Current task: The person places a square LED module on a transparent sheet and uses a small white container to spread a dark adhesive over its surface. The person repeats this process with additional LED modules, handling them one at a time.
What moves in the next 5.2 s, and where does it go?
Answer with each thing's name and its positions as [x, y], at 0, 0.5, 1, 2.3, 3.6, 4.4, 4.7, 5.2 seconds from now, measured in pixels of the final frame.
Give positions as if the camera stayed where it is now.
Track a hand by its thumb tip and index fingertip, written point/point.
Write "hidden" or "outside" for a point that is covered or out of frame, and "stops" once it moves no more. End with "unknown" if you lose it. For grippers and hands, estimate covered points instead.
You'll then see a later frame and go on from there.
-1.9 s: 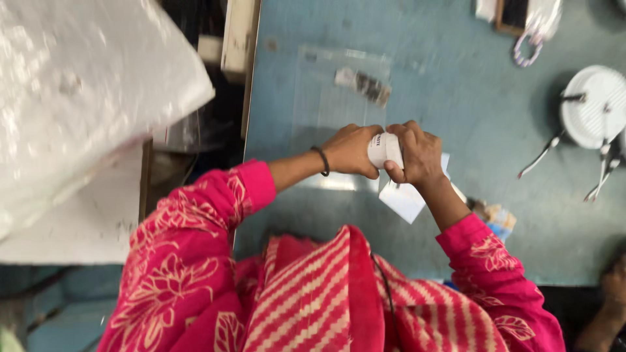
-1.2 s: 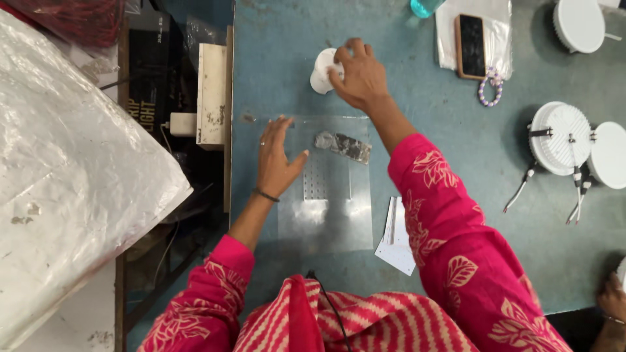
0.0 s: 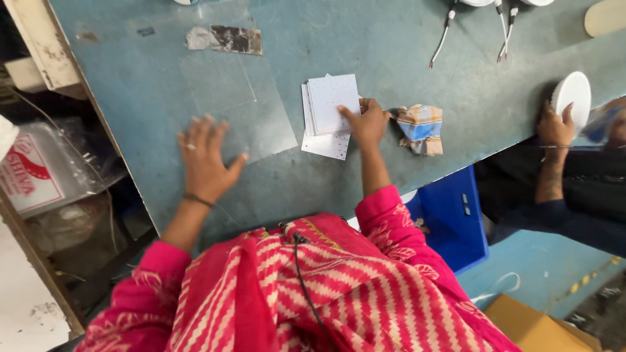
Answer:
white square LED board: [334, 103] [343, 92] [392, 97] [389, 105] [392, 107] [396, 113] [391, 111] [390, 110]
left hand: [244, 157]/[224, 126] [242, 185]/[234, 167] [242, 172]/[241, 158] [267, 175]/[265, 151] [264, 173]/[268, 151] [254, 171]/[273, 156] [247, 171]/[252, 154] [224, 169]/[227, 155]
right hand: [339, 111]/[359, 108] [364, 96]/[363, 98] [409, 108]/[399, 107] [402, 107]/[395, 111] [405, 112]/[398, 114] [413, 124]/[409, 115] [412, 119]/[403, 112] [411, 114]/[399, 109]

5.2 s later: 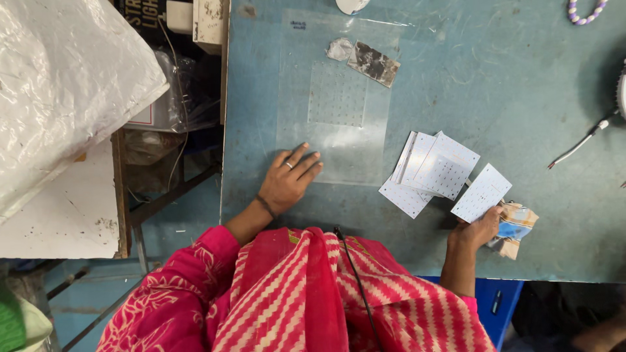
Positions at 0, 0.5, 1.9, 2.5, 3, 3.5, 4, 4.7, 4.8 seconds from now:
white square LED board: [481, 194] [480, 193] [366, 196] [352, 130] [360, 128] [359, 113] [355, 111] [354, 98] [354, 97]
left hand: [310, 175]/[319, 165] [307, 173]/[319, 165] [314, 167]/[325, 154] [325, 153]/[333, 141] [313, 174]/[326, 158] [315, 177]/[322, 166] stops
right hand: [503, 209]/[491, 196] [499, 207]/[490, 197] [392, 205]/[387, 191] [365, 147]/[366, 142] [357, 157]/[372, 140] [365, 138]/[370, 117] [362, 143]/[381, 120] [358, 128]/[383, 109] [363, 129]/[386, 108]

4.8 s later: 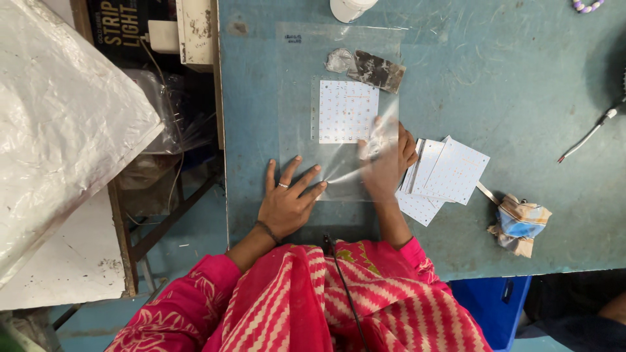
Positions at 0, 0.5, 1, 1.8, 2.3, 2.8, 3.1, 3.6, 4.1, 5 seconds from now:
right hand: [359, 145]/[381, 122] [361, 144]/[373, 122] stops

